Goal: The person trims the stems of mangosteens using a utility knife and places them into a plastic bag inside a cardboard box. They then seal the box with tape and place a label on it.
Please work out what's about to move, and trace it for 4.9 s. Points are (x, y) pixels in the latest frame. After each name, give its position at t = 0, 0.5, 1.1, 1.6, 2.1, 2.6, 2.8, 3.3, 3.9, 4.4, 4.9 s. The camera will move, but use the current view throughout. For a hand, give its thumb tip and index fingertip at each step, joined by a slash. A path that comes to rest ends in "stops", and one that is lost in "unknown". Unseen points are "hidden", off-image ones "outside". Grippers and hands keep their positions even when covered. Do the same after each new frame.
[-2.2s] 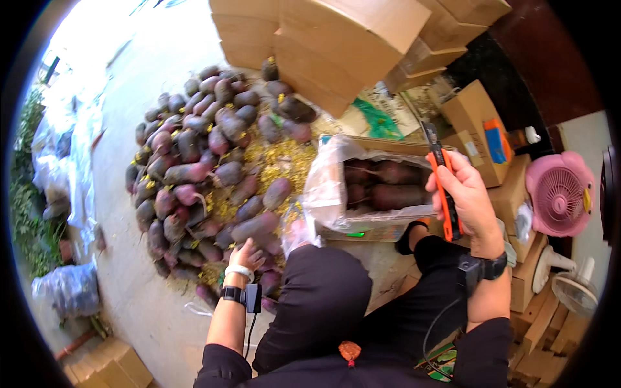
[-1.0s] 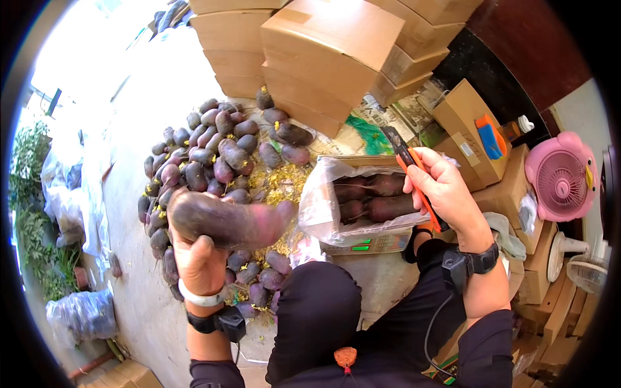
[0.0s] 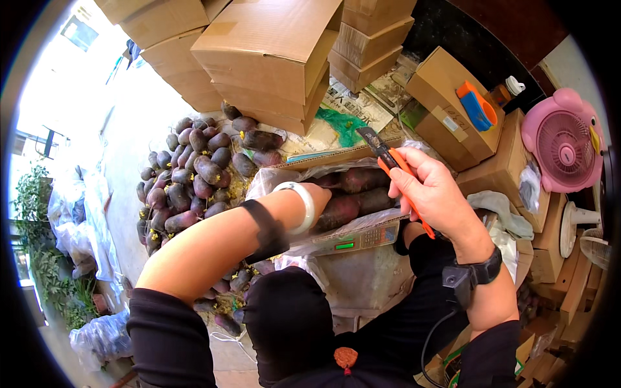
orange and black utility knife: (396, 177) (396, 176) (396, 175) (393, 175) (402, 177) (402, 176) (404, 177) (411, 175) (407, 178) (412, 177) (420, 167)
long purple radish: (318, 206) (319, 196) (323, 199) (325, 196) (326, 195) (336, 192) (340, 189) (328, 206) (333, 208) (336, 207) (320, 217)
left hand: (305, 232)/(319, 203) (324, 208)/(312, 181) (318, 216)/(315, 178) (319, 216)/(325, 172) (322, 217)/(324, 174) (328, 219)/(341, 171) (339, 211)/(346, 167) (312, 221)/(312, 187) (328, 228)/(333, 199) (331, 224)/(332, 194) (221, 223)/(220, 202)
right hand: (393, 170)/(384, 162) (388, 170)/(379, 163) (389, 175)/(379, 168) (390, 177)/(379, 169) (397, 178)/(387, 171) (398, 177)/(392, 174) (399, 178)/(394, 177) (406, 174)/(397, 169) (402, 177)/(393, 169) (405, 169)/(396, 160) (407, 151)/(400, 140)

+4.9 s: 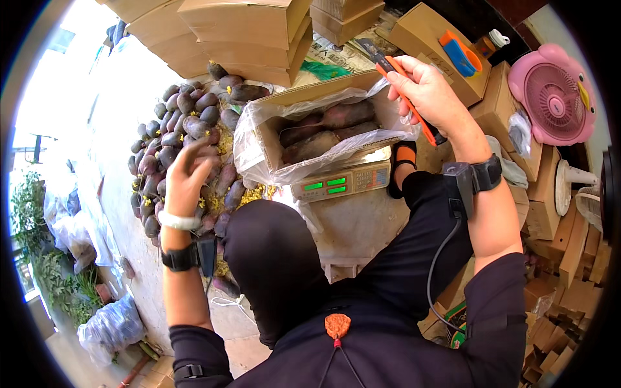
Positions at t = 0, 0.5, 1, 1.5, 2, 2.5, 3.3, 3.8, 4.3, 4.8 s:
orange and black utility knife: (403, 89) (399, 85) (405, 90) (406, 96) (401, 98) (392, 104) (351, 112) (241, 178) (245, 184) (240, 177)
purple radish with yellow sprout: (198, 128) (198, 128) (198, 128) (198, 128) (198, 128) (196, 130) (198, 159) (196, 184) (208, 182) (204, 176)
left hand: (211, 163)/(209, 144) (249, 257)/(249, 251) (263, 250)/(262, 246) (240, 222)/(238, 217) (222, 194)/(218, 188) (199, 127)/(185, 135) (193, 170)/(196, 153) (173, 192)/(193, 164) (185, 186)/(209, 166) (183, 182)/(203, 163)
right hand: (388, 73)/(381, 67) (389, 66)/(386, 62) (394, 77)/(391, 73) (395, 80)/(391, 77) (388, 84)/(385, 81) (382, 94)/(380, 90) (345, 108)/(338, 101) (246, 187)/(240, 173) (246, 195)/(246, 184) (241, 186)/(239, 175)

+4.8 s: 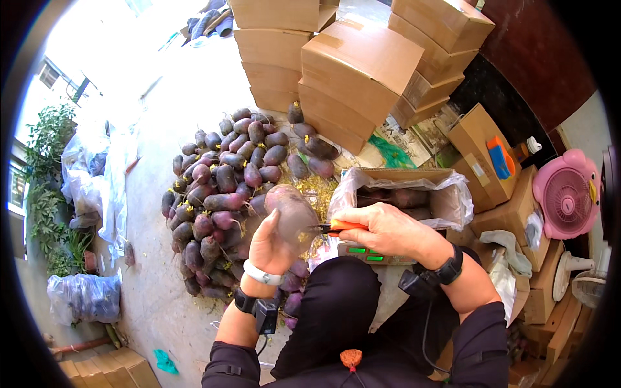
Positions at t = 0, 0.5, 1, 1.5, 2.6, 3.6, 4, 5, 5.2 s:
orange and black utility knife: (340, 228) (330, 231) (337, 216) (418, 189) (471, 197) (502, 193) (469, 219) (444, 247) (444, 247)
purple radish with yellow sprout: (292, 214) (268, 198) (242, 205) (290, 193) (387, 198) (377, 196) stops
left hand: (272, 212)/(293, 202) (257, 200)/(263, 180) (252, 219)/(235, 193) (298, 221)/(283, 164) (380, 208)/(394, 188) (353, 173)/(329, 138) (323, 199)/(312, 194) (360, 175)/(360, 182) (368, 174)/(369, 182)
right hand: (342, 236)/(336, 226) (320, 227)/(315, 230) (343, 219)/(336, 209) (416, 196)/(411, 182) (470, 203)/(466, 193) (496, 176)/(489, 172) (469, 215)/(468, 215) (452, 194)/(446, 187) (456, 189)/(456, 195)

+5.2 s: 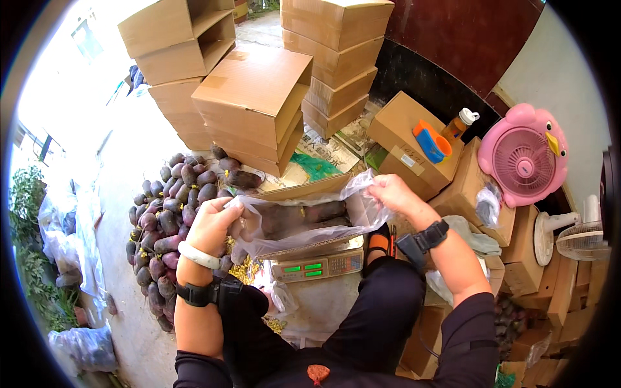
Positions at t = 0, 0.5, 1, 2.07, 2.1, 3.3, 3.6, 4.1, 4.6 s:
translucent plastic bag: (306, 217) (295, 222) (293, 227) (299, 222) (303, 222) (319, 215) stops
left hand: (241, 205)/(247, 211) (260, 202)/(270, 177) (275, 227)/(269, 213) (287, 194)/(294, 195) (288, 196)/(292, 197) (280, 217)/(277, 211) (270, 208)/(264, 207) (270, 207)/(267, 202) (273, 200)/(273, 184)
right hand: (366, 191)/(369, 197) (316, 164)/(303, 164) (282, 203)/(279, 206) (298, 211)/(285, 194) (301, 210)/(289, 196) (396, 341)/(390, 341) (380, 330)/(384, 324) (369, 324)/(381, 317) (388, 324)/(387, 324)

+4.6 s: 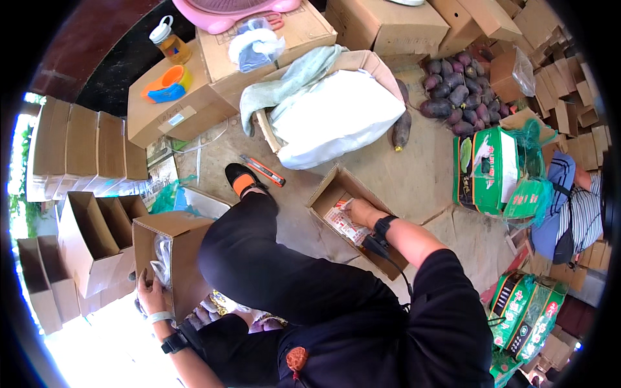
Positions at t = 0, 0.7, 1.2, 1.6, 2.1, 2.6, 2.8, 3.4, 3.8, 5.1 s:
translucent plastic bag: (162, 258) (162, 258) (162, 258) (162, 258) (162, 258) (159, 277) (156, 276) (137, 282) stops
small red and white packet: (345, 213) (257, 294) (118, 329) (134, 329) (150, 328) (152, 332) (153, 329) (145, 322) hidden hidden
left hand: (155, 277)/(146, 269) (236, 273)/(210, 239) (134, 289)/(136, 294) (179, 291)/(175, 284) (170, 309)/(171, 301) (186, 314)/(186, 314) (205, 305)/(203, 306) (204, 280)/(194, 283) (196, 257)/(174, 251) (177, 270)/(160, 266)
right hand: (344, 213)/(346, 213) (303, 227)/(318, 228) (355, 189)/(360, 190) (365, 205)/(367, 200) (202, 187)/(209, 178) (160, 209)/(164, 206) (144, 213)/(148, 211) (137, 220)/(138, 222) (138, 222)/(140, 225) (146, 233)/(137, 227)

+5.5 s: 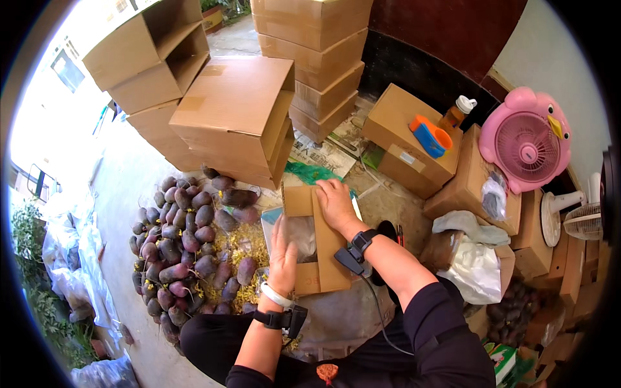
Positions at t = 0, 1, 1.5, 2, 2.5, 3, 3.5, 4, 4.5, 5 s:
blue and orange tape dispenser: (431, 136) (431, 136) (423, 133) (311, 204) (310, 205) (306, 207) (308, 206) stops
left hand: (293, 244)/(285, 219) (320, 253)/(311, 226) (321, 254)/(312, 228) (327, 252)/(319, 232) (267, 205)/(285, 207) (283, 206)/(284, 206) (284, 210)/(285, 212) (285, 220)/(282, 211) (288, 239)/(285, 229) (324, 258)/(323, 235)
right hand: (317, 193)/(317, 183) (370, 151)/(373, 146) (417, 146)/(427, 145) (315, 201)/(322, 206) (314, 203)/(325, 204) (307, 205)/(323, 206) (307, 203)/(329, 200) (309, 203)/(332, 198) (305, 203)/(328, 196) (300, 206)/(324, 200)

